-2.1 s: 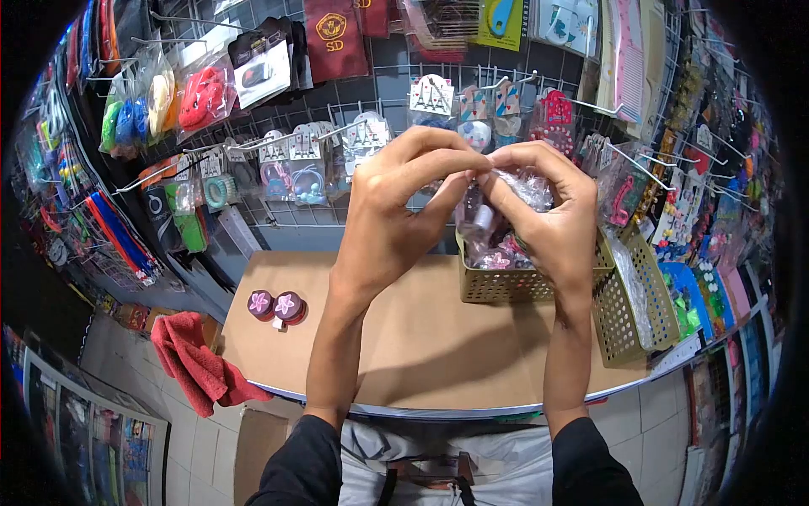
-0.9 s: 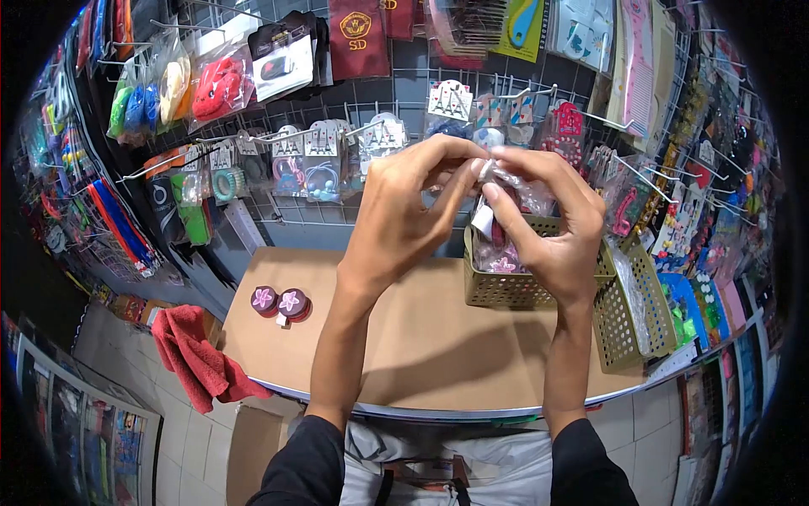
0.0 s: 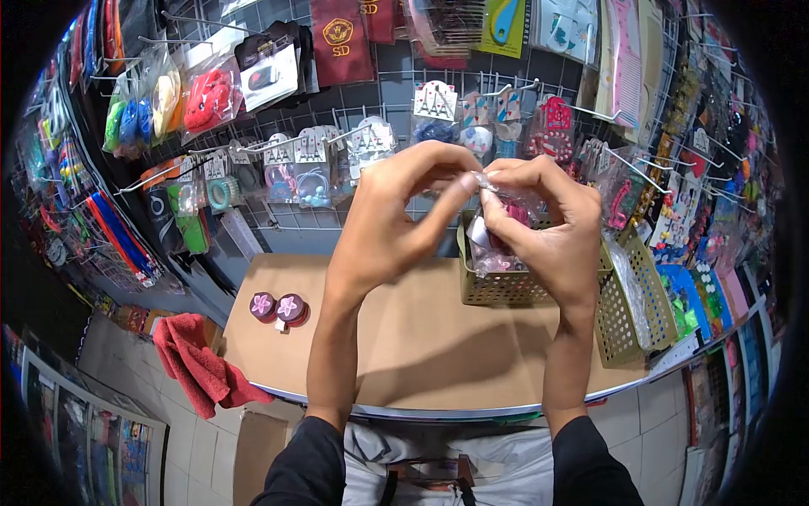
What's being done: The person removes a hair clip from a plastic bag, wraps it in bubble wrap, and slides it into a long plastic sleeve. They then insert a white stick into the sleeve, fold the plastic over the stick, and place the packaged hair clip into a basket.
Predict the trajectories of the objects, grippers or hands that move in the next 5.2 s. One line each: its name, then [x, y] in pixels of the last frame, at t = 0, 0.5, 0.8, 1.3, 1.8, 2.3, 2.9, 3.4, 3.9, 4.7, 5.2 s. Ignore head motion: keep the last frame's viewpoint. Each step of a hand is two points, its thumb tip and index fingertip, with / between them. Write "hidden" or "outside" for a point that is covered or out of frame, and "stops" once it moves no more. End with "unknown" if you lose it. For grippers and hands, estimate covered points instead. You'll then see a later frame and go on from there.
pink hair clip bundle in knotted clear plastic: [506, 215] [512, 221] [516, 222] [520, 215] [531, 217] [501, 219] [529, 225] [492, 233] stops
left hand: [473, 186]/[472, 167] [479, 179]/[480, 164] [474, 175]/[475, 160] [492, 183]/[478, 178] [478, 168]/[493, 172] [482, 174]/[477, 171] [480, 262]/[463, 231] [467, 235]/[471, 231] [469, 247]/[471, 246] [466, 260]/[478, 263] [403, 283]/[416, 272]
right hand: [494, 197]/[504, 180] [493, 202]/[511, 181] [492, 201]/[509, 181] [498, 191]/[515, 170] [503, 209]/[521, 185] [493, 253]/[496, 162] [528, 230]/[531, 206] [491, 240]/[496, 216] [494, 243]/[496, 226] [485, 255]/[501, 224] [493, 247]/[507, 225]

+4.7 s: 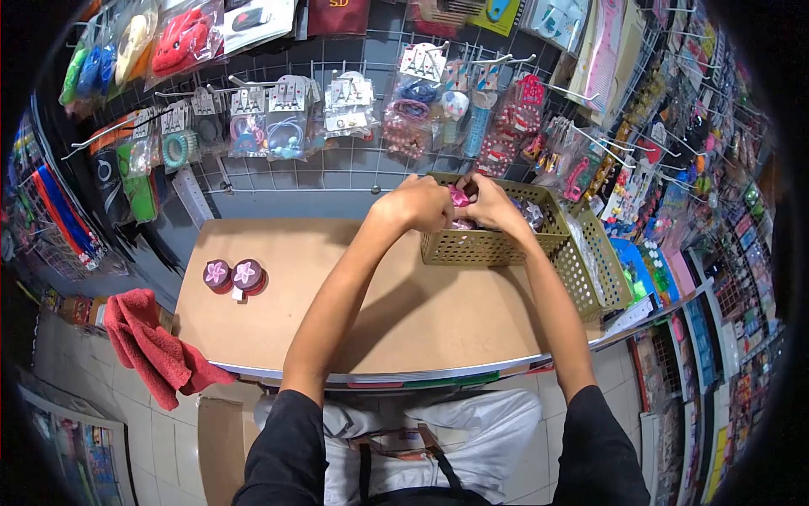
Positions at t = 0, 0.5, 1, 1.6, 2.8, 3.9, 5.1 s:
red and purple round flower hair clips with white tab: [249, 276] [249, 276] [257, 279] [258, 262] [423, 339] [415, 219] [426, 186]
long clear plastic sleeve: [584, 253] [584, 253] [584, 253] [581, 251] [546, 275] [515, 142] [490, 166]
left hand: [435, 220]/[444, 223] [378, 238]/[392, 227] [262, 292]/[255, 262] [260, 265]/[248, 254] [442, 297]/[452, 318] [484, 177]/[447, 187] [474, 123]/[456, 139]
right hand: [450, 216]/[464, 188] [466, 206]/[478, 186] [525, 278]/[530, 269] [574, 245]/[583, 247] [571, 269]/[565, 265] [552, 99]/[537, 96] [516, 137]/[509, 131]

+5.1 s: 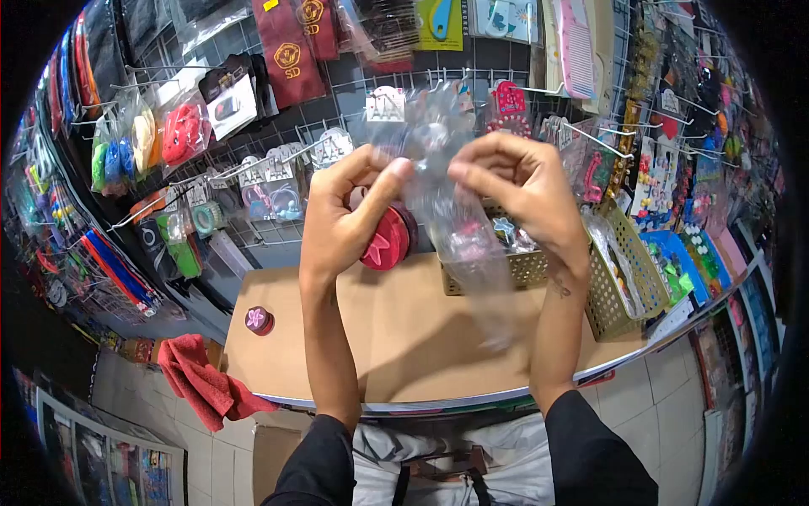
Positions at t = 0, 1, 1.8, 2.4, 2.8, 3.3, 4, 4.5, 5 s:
red and purple round flower hair clips with white tab: [386, 237] [396, 239] [387, 235] [388, 257] [351, 249] [346, 255] [371, 247] [340, 243] [342, 249]
long clear plastic sleeve: [449, 202] [435, 157] [410, 145] [405, 127] [366, 135] [358, 145] [389, 140] [355, 136] [359, 142]
left hand: [408, 170]/[401, 187] [412, 172]/[413, 181] [396, 165]/[394, 179] [420, 193]/[413, 210] [354, 175]/[361, 200] [335, 176]/[339, 204] [369, 173]/[366, 204] [335, 175]/[337, 176] [339, 193]/[344, 174]
right hand: [458, 169]/[456, 162] [459, 126]/[451, 141] [436, 149]/[440, 170] [436, 137]/[434, 159] [512, 245]/[527, 243] [605, 305]/[614, 303] [604, 286]/[613, 273] [607, 286]/[616, 266] [607, 261]/[617, 230]

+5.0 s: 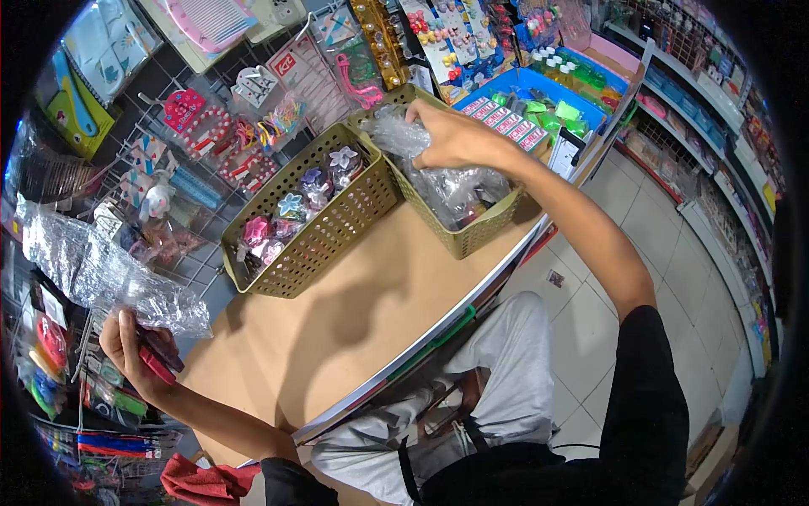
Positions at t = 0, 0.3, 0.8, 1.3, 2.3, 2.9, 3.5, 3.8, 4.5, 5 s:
red and purple round flower hair clips with white tab: [158, 355] [168, 361] [148, 391] [140, 371] [152, 356] [138, 359] [147, 361] [160, 363] stops
long clear plastic sleeve: [109, 273] [116, 256] [56, 291] [51, 280] [61, 261] [75, 266] [84, 223] [89, 230] [90, 268] [95, 272]
bunch of clear plastic sleeves: [432, 167] [401, 182] stops
left hand: [124, 322]/[120, 303] [141, 314]/[155, 330] [107, 339]/[112, 326] [100, 324]/[112, 321] [119, 305]/[126, 299] [105, 316]/[112, 310] [120, 311]/[119, 298] [137, 312]/[136, 302] [134, 314]/[140, 311] [135, 314]/[144, 311]
right hand: [416, 163]/[413, 118] [372, 181]/[393, 142] [101, 322]/[101, 310] [110, 327]/[97, 278] [119, 310]/[117, 277] [111, 291]/[109, 272] [122, 275]/[116, 251] [131, 277]/[122, 259] [127, 305]/[134, 291] [123, 317]/[130, 300]

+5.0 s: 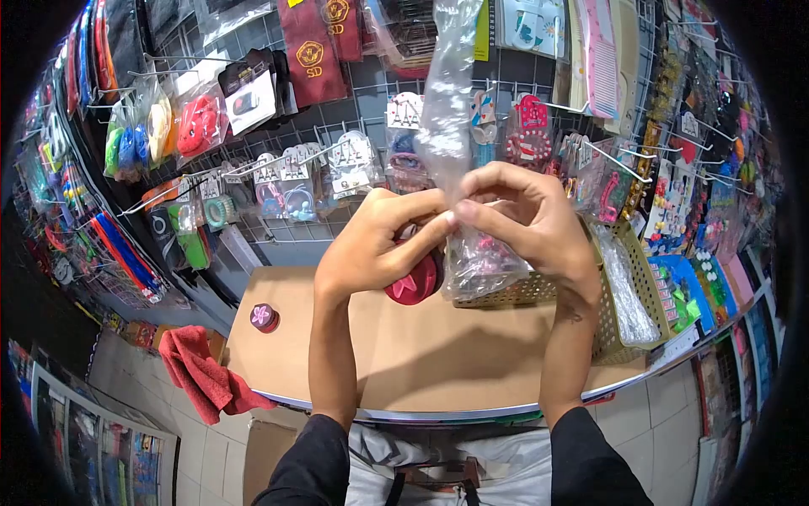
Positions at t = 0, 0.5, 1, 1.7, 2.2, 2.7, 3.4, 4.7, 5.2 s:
red and purple round flower hair clips with white tab: [412, 276] [413, 285] [400, 256] [416, 259] [400, 255] [405, 260] [398, 270] [617, 174] [543, 194]
long clear plastic sleeve: [449, 145] [478, 156] [465, 191] [476, 230] [470, 232] [475, 279] [445, 304] [433, 251] [423, 272]
left hand: [449, 217]/[446, 222] [466, 243]/[458, 247] [429, 200]/[428, 197] [440, 195]/[437, 192] [435, 198]/[425, 203] [439, 203]/[420, 211] [445, 227]/[420, 233] [420, 209]/[407, 217] [443, 223]/[444, 191]
right hand: [463, 211]/[462, 203] [484, 184]/[486, 149] [469, 223]/[485, 208] [491, 195]/[483, 174] [489, 180]/[492, 166] [490, 194]/[493, 154] [493, 216]/[490, 212] [623, 194]/[595, 140] [548, 218]/[534, 154]

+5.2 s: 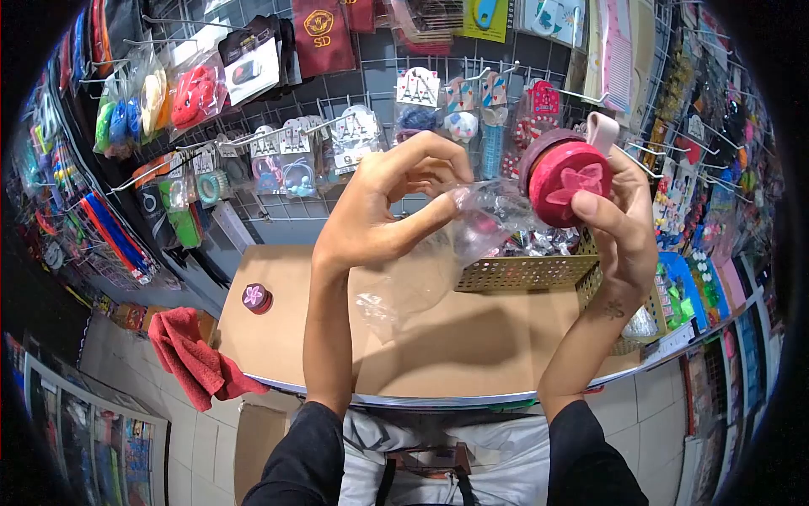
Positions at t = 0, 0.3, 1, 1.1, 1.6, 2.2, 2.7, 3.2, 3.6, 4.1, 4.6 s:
red and purple round flower hair clips with white tab: [566, 178] [546, 189] [539, 172] [545, 168] [557, 156] [512, 171] [508, 174] [513, 172] [507, 151] [459, 212] [441, 367]
long clear plastic sleeve: [436, 253] [438, 242] [458, 254] [461, 260] [497, 268] [477, 291] [425, 261] [440, 248] [436, 242] [431, 313] [423, 437]
left hand: [460, 201]/[462, 169] [470, 194]/[469, 173] [482, 202]/[493, 186] [482, 216]/[493, 201] [484, 218]/[491, 196] [470, 214]/[487, 190] [466, 199]/[475, 153] [487, 212]/[484, 165] [496, 180]/[489, 151] [462, 207]/[452, 178] [433, 358]/[433, 329]
right hand: [574, 203]/[557, 138] [557, 206]/[535, 147] [545, 179]/[533, 142] [546, 173]/[538, 136] [568, 164]/[551, 130] [522, 167]/[498, 159] [515, 178]/[500, 156] [520, 185]/[513, 147] [505, 181]/[522, 119] [468, 245]/[476, 163] [439, 400]/[454, 344]

